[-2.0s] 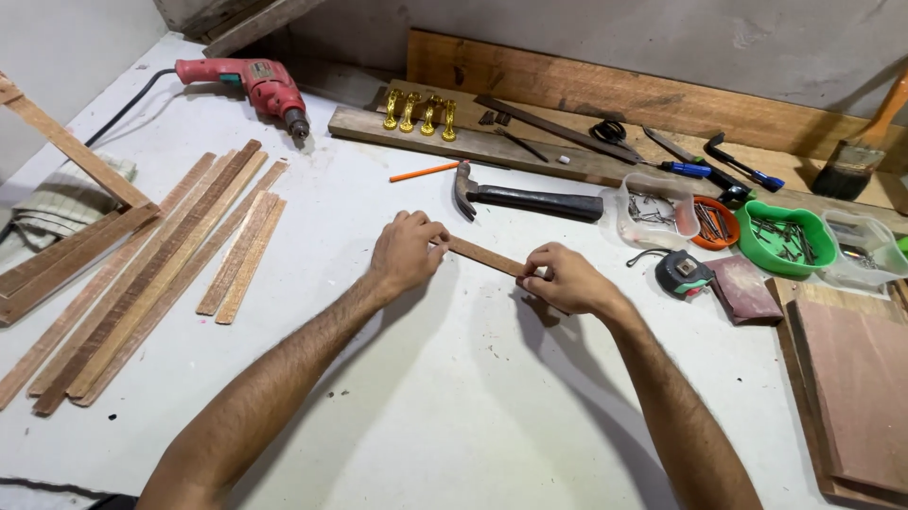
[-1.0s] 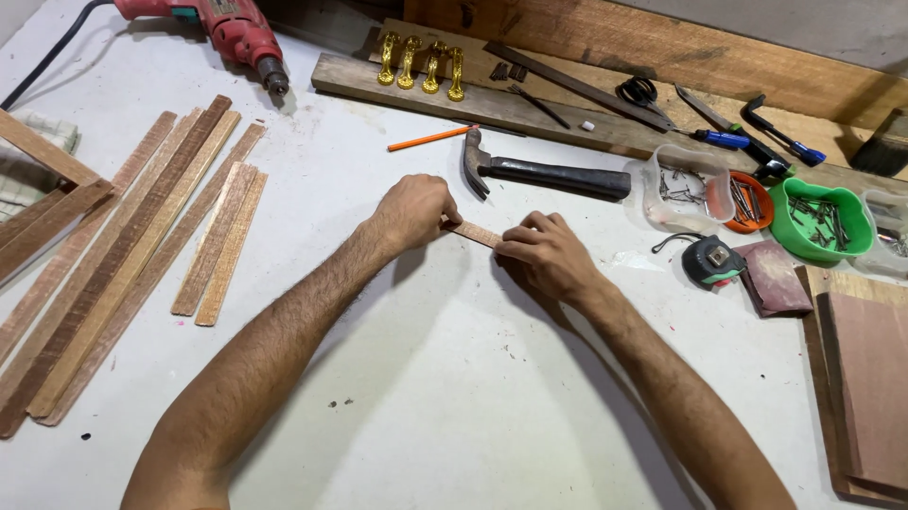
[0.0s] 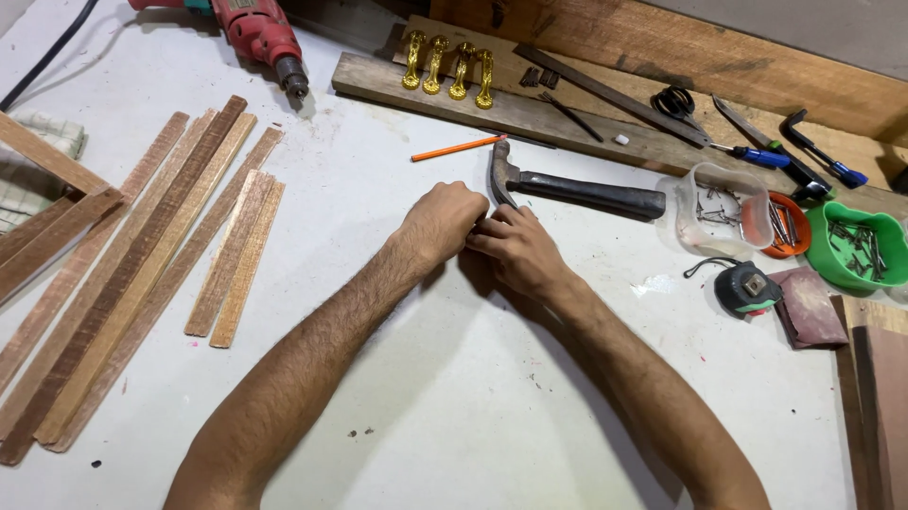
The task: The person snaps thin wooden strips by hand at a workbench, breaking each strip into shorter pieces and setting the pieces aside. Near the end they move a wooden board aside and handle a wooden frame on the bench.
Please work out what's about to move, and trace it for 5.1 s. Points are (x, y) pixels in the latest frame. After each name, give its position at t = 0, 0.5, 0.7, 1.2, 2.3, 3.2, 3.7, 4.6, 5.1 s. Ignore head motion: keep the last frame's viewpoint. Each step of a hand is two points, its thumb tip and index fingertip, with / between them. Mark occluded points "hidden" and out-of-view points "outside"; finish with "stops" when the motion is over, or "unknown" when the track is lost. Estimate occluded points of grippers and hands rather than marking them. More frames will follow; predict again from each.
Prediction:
short thin wooden strip: (513, 258) (521, 261) (493, 249) (536, 268) hidden (509, 255) (498, 248) (537, 265) (524, 259)
small folded maroon sandpaper: hidden (555, 293) (561, 296) (576, 304) hidden hidden hidden hidden hidden
left hand: (473, 229)/(474, 219) (462, 232)/(464, 235) (464, 236)/(465, 233) (497, 262)/(470, 245) (462, 242)/(463, 232) (457, 233)/(461, 239) (480, 244)/(468, 239) (516, 263)/(476, 235) (509, 260)/(470, 244)
right hand: (485, 258)/(469, 242) (556, 295)/(544, 280) (503, 269)/(487, 251) (579, 306)/(568, 293) (501, 254)/(488, 245) (543, 281)/(530, 270) (517, 263)/(504, 253) (573, 290)/(561, 279) (572, 283)/(568, 275)

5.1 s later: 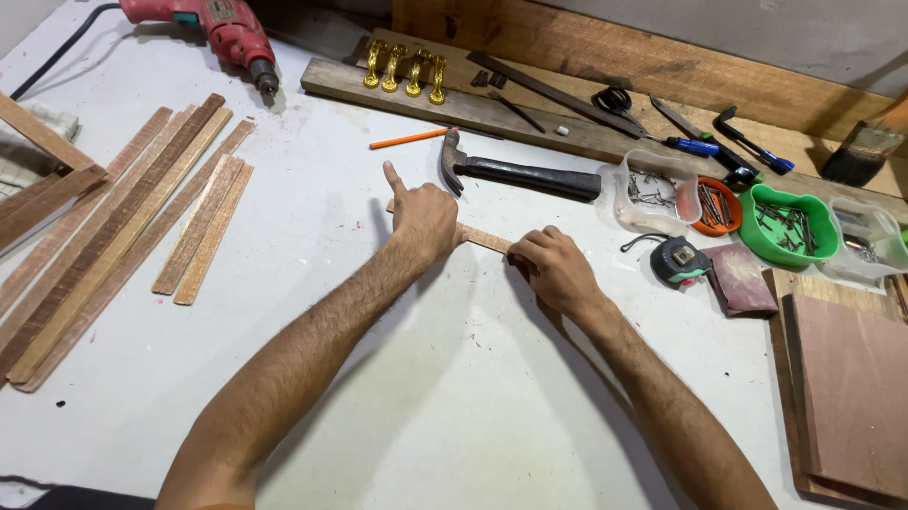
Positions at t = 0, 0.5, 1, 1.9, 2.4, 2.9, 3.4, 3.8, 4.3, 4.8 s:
short thin wooden strip: (470, 234) (467, 230) (465, 233) (251, 193) (215, 216) (205, 234) (211, 245) stops
small folded maroon sandpaper: hidden (525, 252) (534, 231) stops
left hand: (460, 239)/(424, 224) (463, 237)/(429, 220) (450, 229)/(464, 206) (268, 226)/(257, 201) (241, 231)/(215, 198) (233, 229)/(215, 202) (329, 230)/(316, 212) (497, 257)/(490, 239) (729, 344)/(726, 328) outside
right hand: (518, 260)/(514, 252) (518, 249)/(519, 245) (530, 233)/(527, 217) (298, 163)/(299, 160) (251, 174)/(253, 164) (234, 193)/(233, 180) (363, 226)/(359, 211) (532, 265)/(531, 249) (794, 364)/(800, 351) outside

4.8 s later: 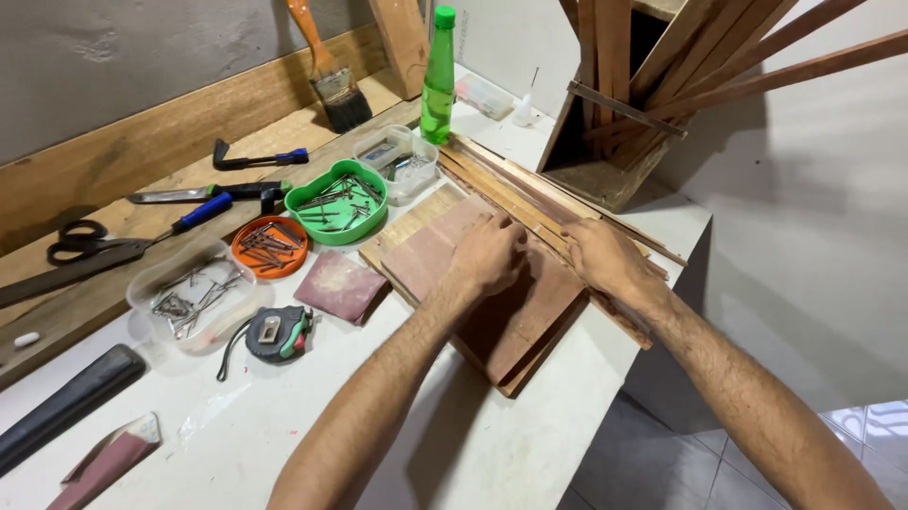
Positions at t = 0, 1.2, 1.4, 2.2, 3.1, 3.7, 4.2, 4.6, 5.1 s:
short thin wooden strip: hidden hidden hidden (545, 206) (414, 207) (145, 427) outside outside outside
small folded maroon sandpaper: (108, 465) (108, 465) (108, 465) (108, 465) (108, 465) (102, 473) (97, 479) (143, 428) outside
left hand: (522, 259)/(518, 240) (551, 247)/(534, 228) (550, 246)/(533, 225) (548, 245)/(531, 229) (389, 244)/(396, 201) (107, 463)/(81, 452) outside outside outside
right hand: (572, 246)/(566, 233) (571, 228)/(579, 210) (568, 228)/(570, 214) (562, 219)/(563, 208) (450, 232)/(448, 218) (190, 408)/(195, 391) outside/(77, 484) (143, 453)/(138, 434) outside

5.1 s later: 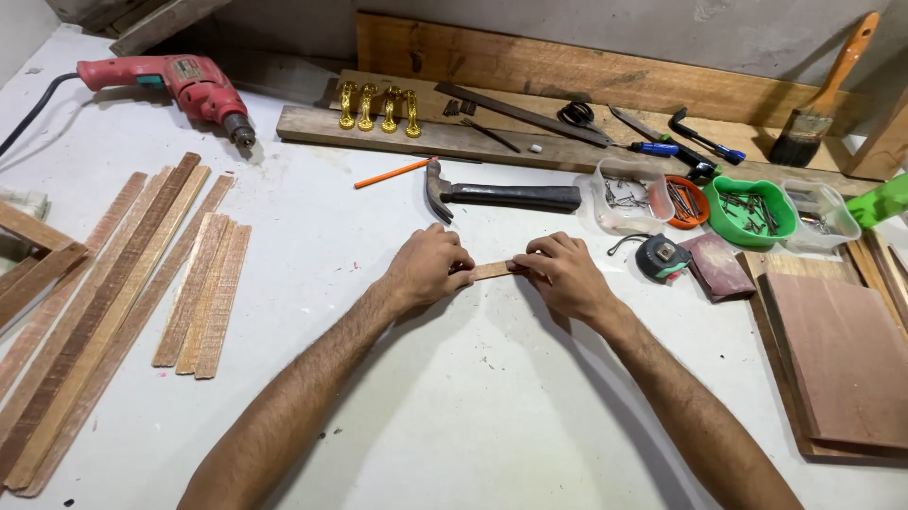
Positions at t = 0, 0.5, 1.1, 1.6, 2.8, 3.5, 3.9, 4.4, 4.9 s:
left hand: (475, 277)/(466, 269) (475, 285)/(459, 278) (475, 280)/(458, 277) (474, 280)/(460, 277) (462, 272)/(456, 272) (460, 270)/(458, 275) (461, 267)/(461, 272) (461, 265)/(460, 271) (455, 270)/(453, 277)

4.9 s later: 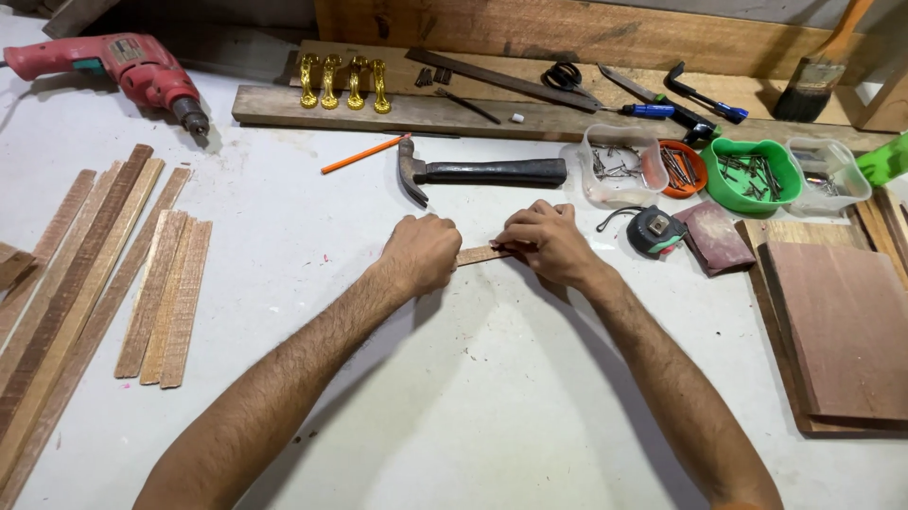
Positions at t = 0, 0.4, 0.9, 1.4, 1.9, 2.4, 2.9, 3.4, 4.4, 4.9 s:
short thin wooden strip: (475, 255) (470, 259) (479, 267) (506, 264) stops
small folded maroon sandpaper: (504, 245) (481, 255) (580, 251) (563, 275) (495, 235) (500, 248) (505, 241) (502, 223) (496, 200) (505, 224)
left hand: (434, 258)/(432, 265) (439, 262)/(441, 259) (455, 256)/(450, 257) (507, 264)/(512, 232) (502, 312)/(480, 210) (496, 307)/(476, 207) (498, 308)/(476, 206) (499, 308)/(479, 207) (497, 308)/(478, 207) (499, 311)/(487, 207)
right hand: (508, 253)/(500, 246) (485, 260)/(479, 254) (584, 259)/(575, 250) (568, 283)/(559, 271) (497, 237)/(495, 230) (503, 251)/(502, 244) (505, 244)/(505, 238) (503, 226)/(502, 221) (498, 202)/(497, 199) (505, 231)/(507, 227)

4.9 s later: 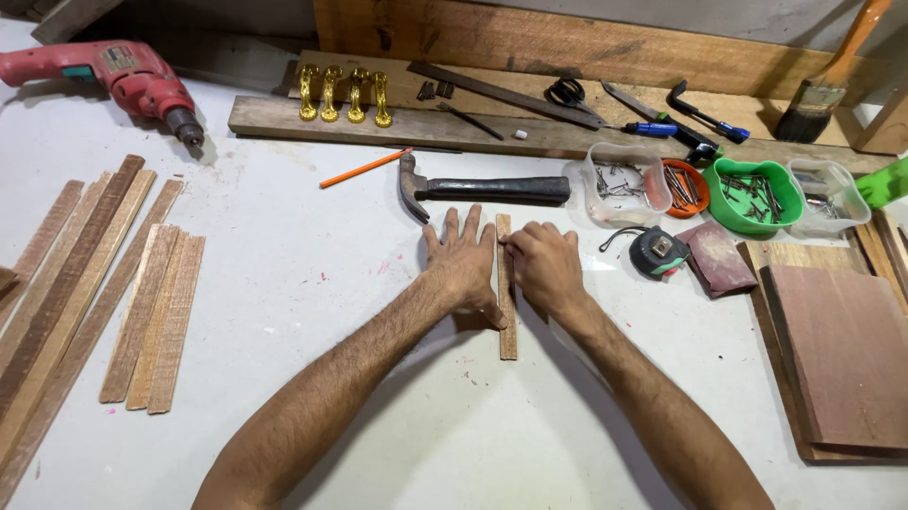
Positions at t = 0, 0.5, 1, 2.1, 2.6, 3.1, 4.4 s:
small folded maroon sandpaper: (505, 242) (507, 257) (506, 245) hidden hidden (505, 286) hidden
left hand: (499, 332)/(487, 225) (499, 330)/(490, 227) (498, 332)/(494, 225) (498, 330)/(483, 222) (500, 332)/(484, 218) (503, 331)/(490, 224) (464, 292)/(496, 258)
right hand: (505, 249)/(507, 245) (507, 261)/(508, 251) (510, 252)/(509, 247) (499, 222)/(501, 213) (500, 224)/(499, 220) (511, 293)/(507, 281) (506, 282)/(503, 275)

